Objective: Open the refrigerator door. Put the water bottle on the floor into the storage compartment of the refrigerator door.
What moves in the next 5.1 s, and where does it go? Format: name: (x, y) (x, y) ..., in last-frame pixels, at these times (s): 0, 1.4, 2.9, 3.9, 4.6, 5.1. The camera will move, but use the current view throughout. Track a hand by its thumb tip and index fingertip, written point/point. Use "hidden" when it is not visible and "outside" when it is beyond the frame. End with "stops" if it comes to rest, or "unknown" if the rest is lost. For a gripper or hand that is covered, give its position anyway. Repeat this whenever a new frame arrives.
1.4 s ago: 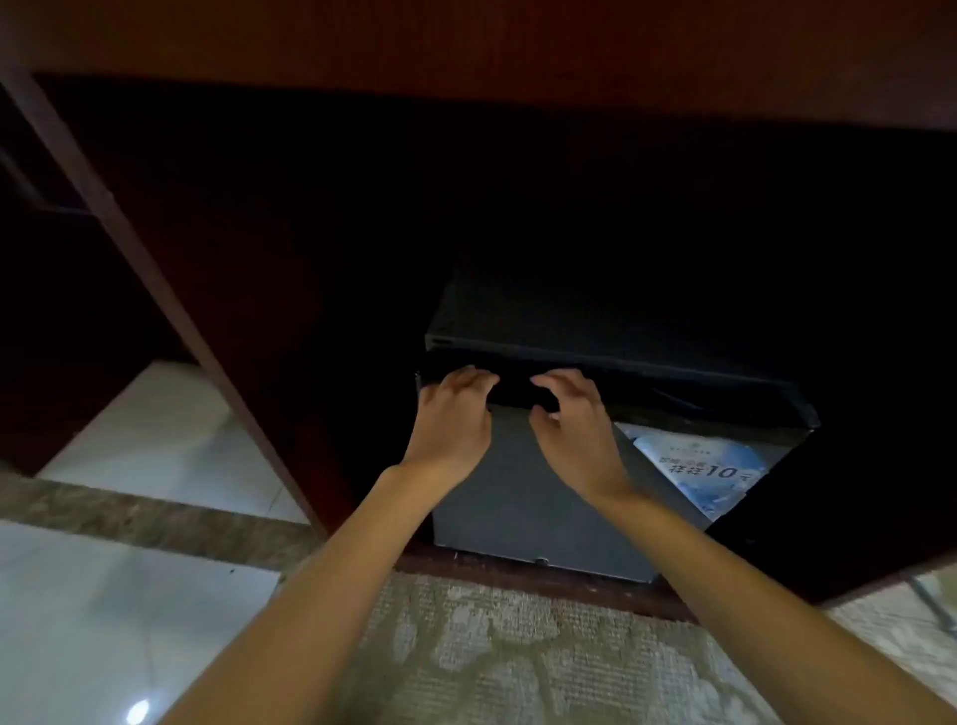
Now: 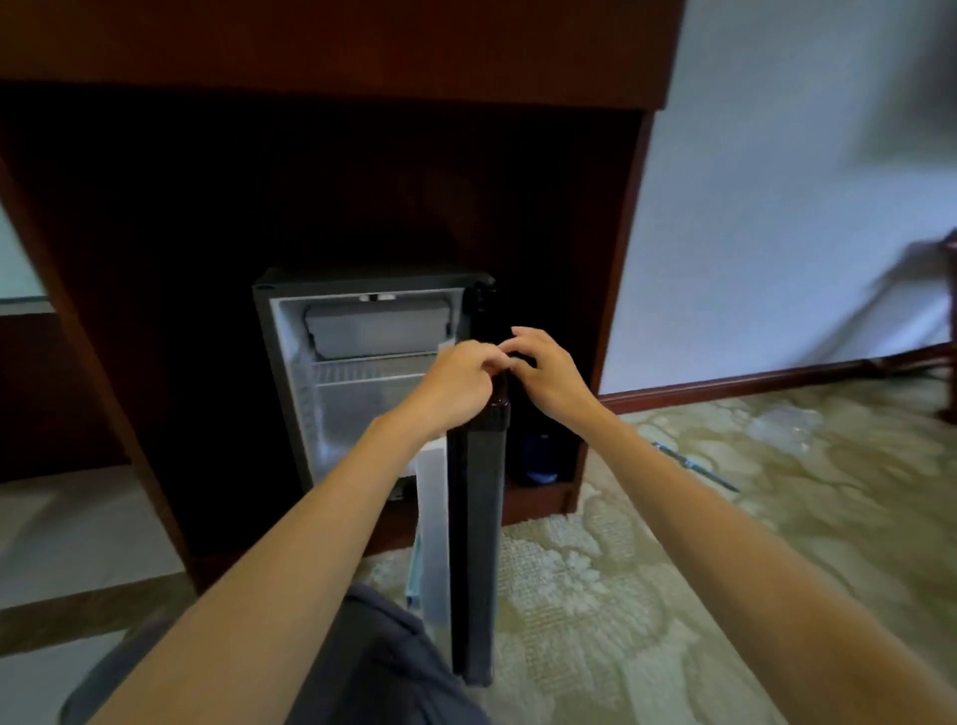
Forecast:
mini refrigerator door: (471, 516) (586, 384) stops
clear water bottle with white cap: hidden outside (542, 437) (533, 447) stops
left hand: (472, 371)/(507, 361) (654, 580)/(660, 581) (514, 427)/(515, 437) (518, 436)/(529, 429) outside outside
right hand: (514, 364)/(495, 352) (664, 689)/(682, 683) (526, 462)/(542, 443) (545, 468)/(563, 453) outside outside

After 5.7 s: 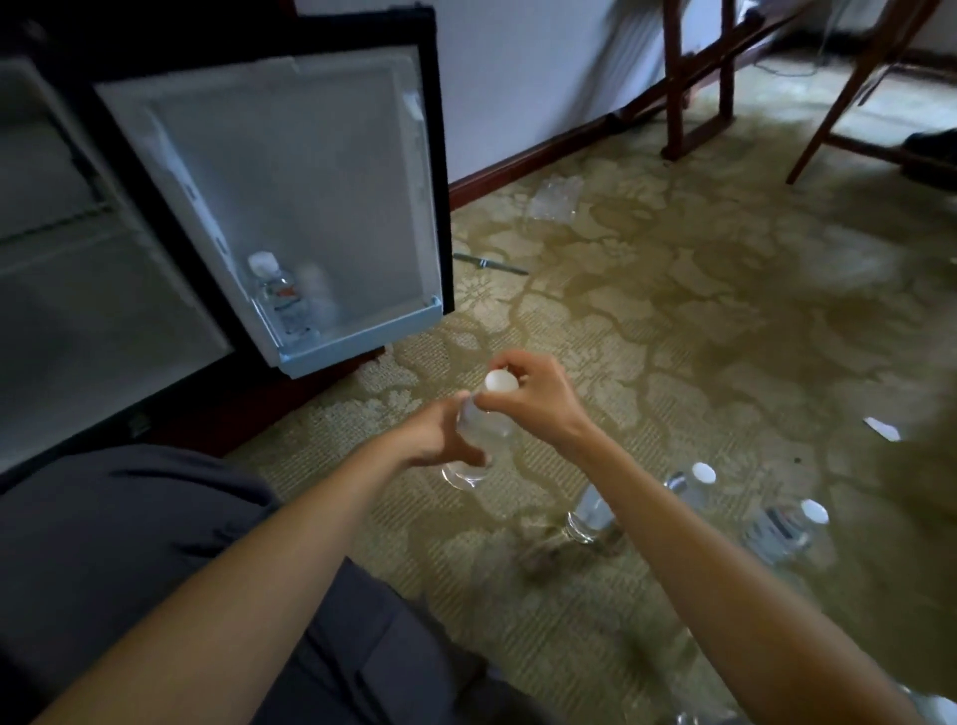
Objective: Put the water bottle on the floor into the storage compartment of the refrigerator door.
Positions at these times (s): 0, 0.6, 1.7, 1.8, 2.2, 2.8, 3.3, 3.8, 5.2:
clear water bottle with white cap: (480, 431) (338, 311) (326, 289) stops
clear water bottle with white cap: (592, 511) (592, 511) (592, 511) (592, 511) (592, 511) (587, 512) (580, 497) (449, 361) (366, 276)
left hand: (493, 462)/(487, 410) (363, 332)/(362, 301) (255, 289)/(268, 245) (256, 291)/(269, 246) (285, 290)/(296, 253) (512, 414)/(515, 397) (468, 438)/(488, 413) (460, 373)/(456, 336) (312, 273)/(314, 227)
right hand: (471, 403)/(484, 385) (381, 350)/(374, 315) (318, 331)/(334, 297) (320, 335)/(339, 303) (345, 324)/(361, 300) (582, 488)/(602, 469) (568, 470)/(587, 456) (438, 326)/(457, 311) (353, 313)/(368, 286)

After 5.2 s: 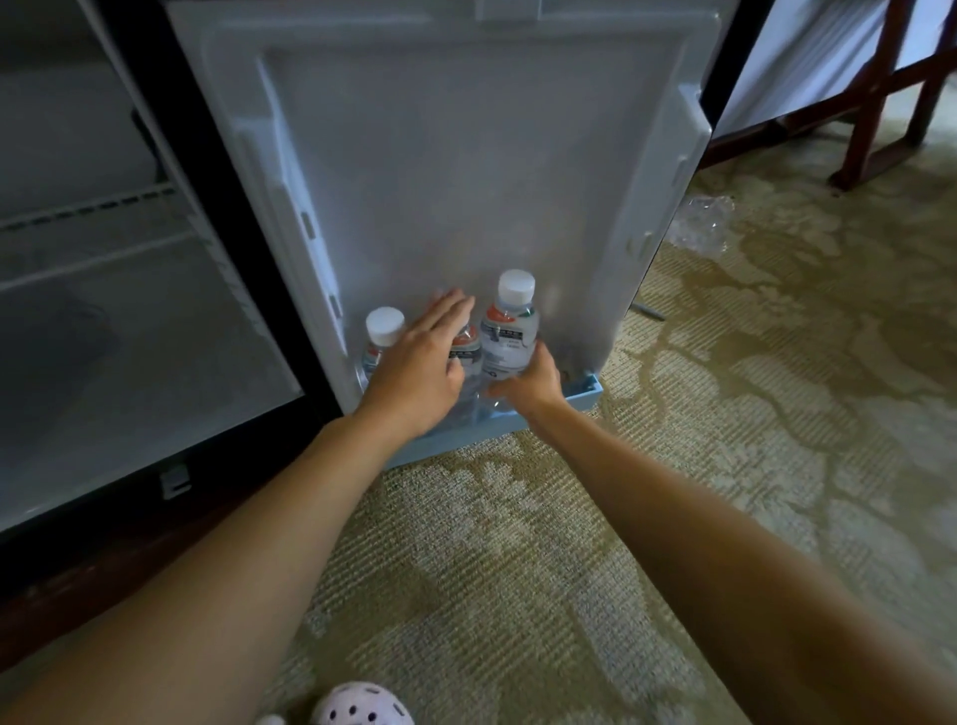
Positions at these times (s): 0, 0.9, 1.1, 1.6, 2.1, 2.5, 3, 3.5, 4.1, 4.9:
clear water bottle with white cap: outside outside outside outside outside outside (682, 429) (569, 319) (559, 332) (562, 332)
left hand: (455, 352)/(469, 278) (875, 627)/(851, 593) outside outside outside outside (748, 496)/(682, 403) (508, 341)/(527, 273) (491, 344)/(521, 260) outside
right hand: (485, 393)/(505, 350) (845, 634)/(844, 577) outside outside outside outside (598, 512)/(619, 424) (545, 366)/(574, 329) (520, 382)/(565, 347) outside

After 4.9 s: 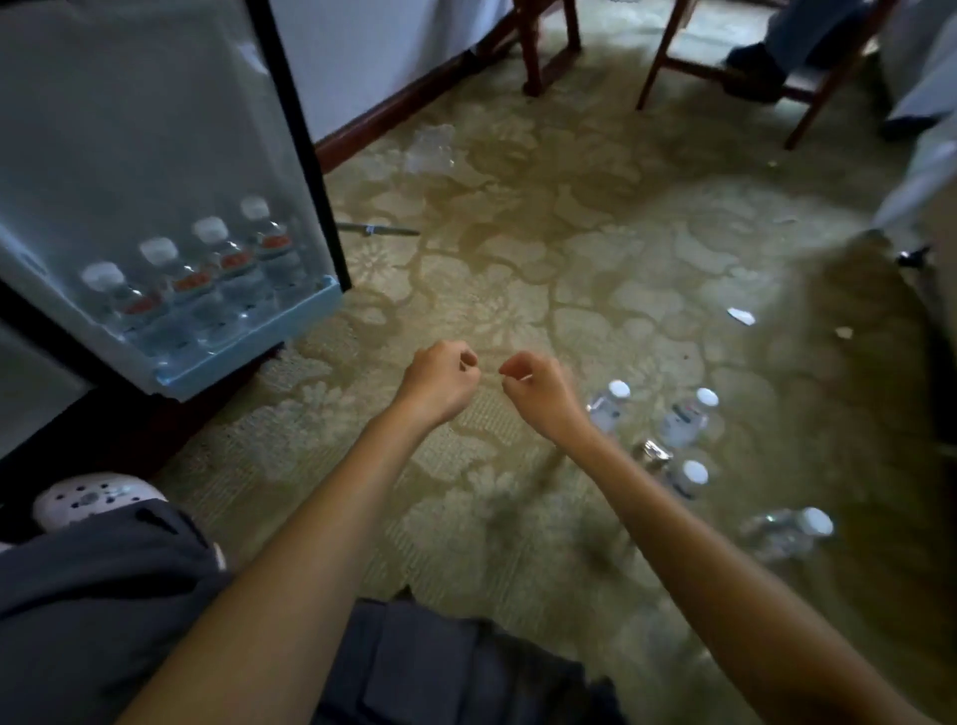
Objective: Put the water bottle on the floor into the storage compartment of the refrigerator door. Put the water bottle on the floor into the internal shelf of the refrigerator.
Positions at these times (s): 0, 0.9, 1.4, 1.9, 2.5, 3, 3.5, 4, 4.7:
clear water bottle with white cap: hidden (774, 647) (668, 545) (426, 361) outside outside outside outside outside
left hand: (473, 364)/(477, 359) (724, 605)/(714, 594) (625, 559)/(620, 499) (463, 388)/(442, 328) outside outside outside outside outside
right hand: (506, 378)/(501, 371) (777, 630)/(786, 600) (651, 513)/(670, 494) (394, 321)/(403, 293) outside outside outside outside outside

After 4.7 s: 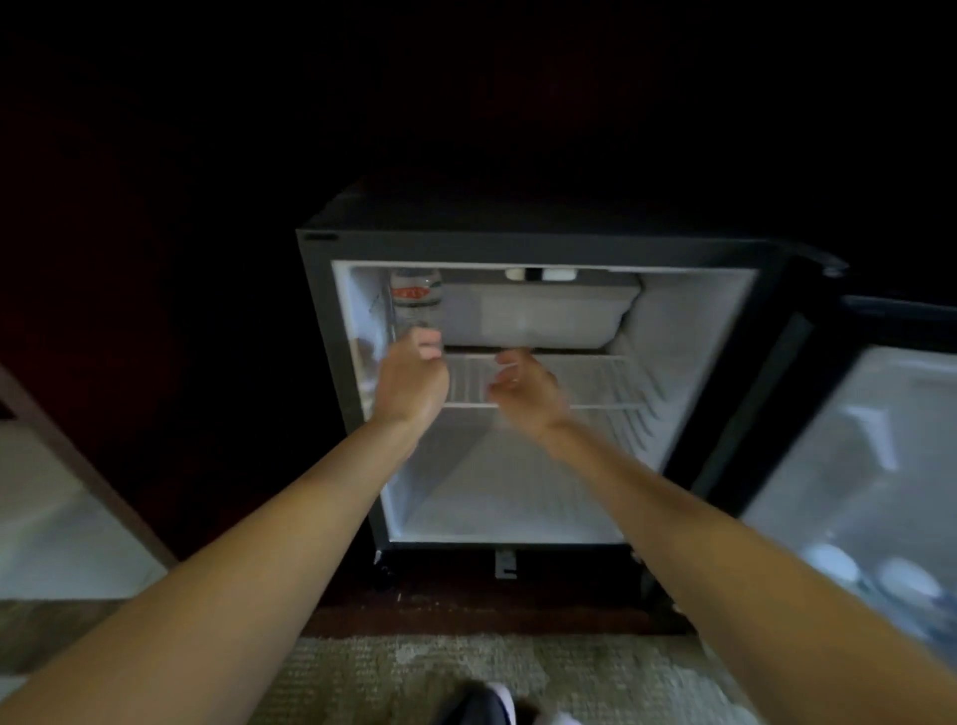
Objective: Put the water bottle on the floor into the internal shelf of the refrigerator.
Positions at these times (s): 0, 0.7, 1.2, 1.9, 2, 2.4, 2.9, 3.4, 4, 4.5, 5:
clear water bottle with white cap: hidden hidden hidden hidden hidden hidden outside (648, 548) (488, 349) (466, 315) (465, 314)

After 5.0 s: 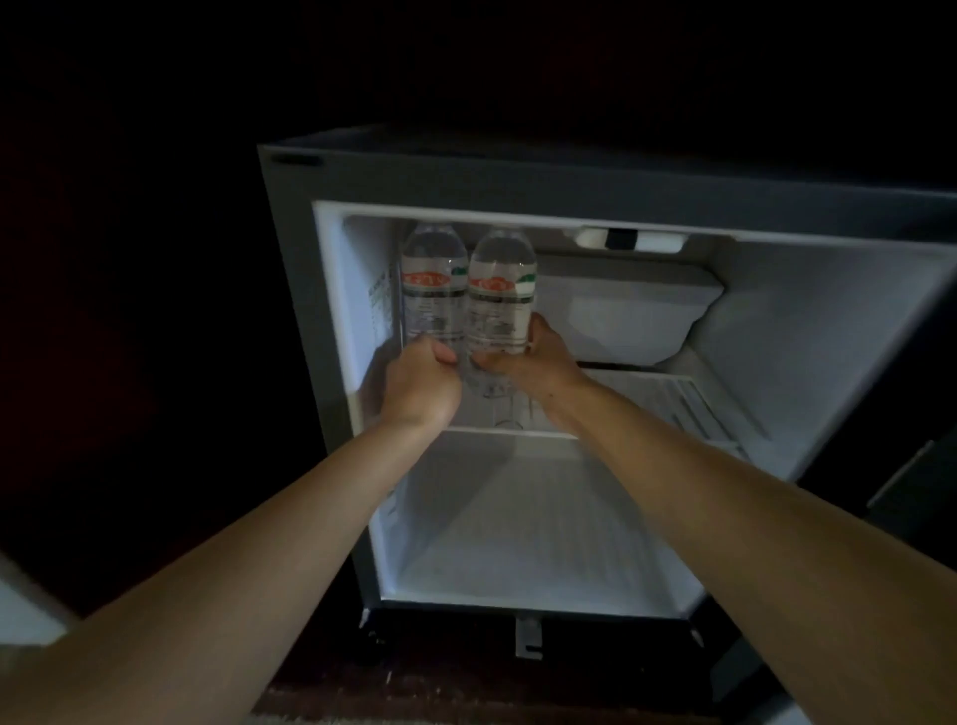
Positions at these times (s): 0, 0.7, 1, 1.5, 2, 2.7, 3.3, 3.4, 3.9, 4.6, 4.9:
clear water bottle with white cap: hidden hidden hidden hidden hidden hidden hidden hidden outside (577, 356) (580, 332)

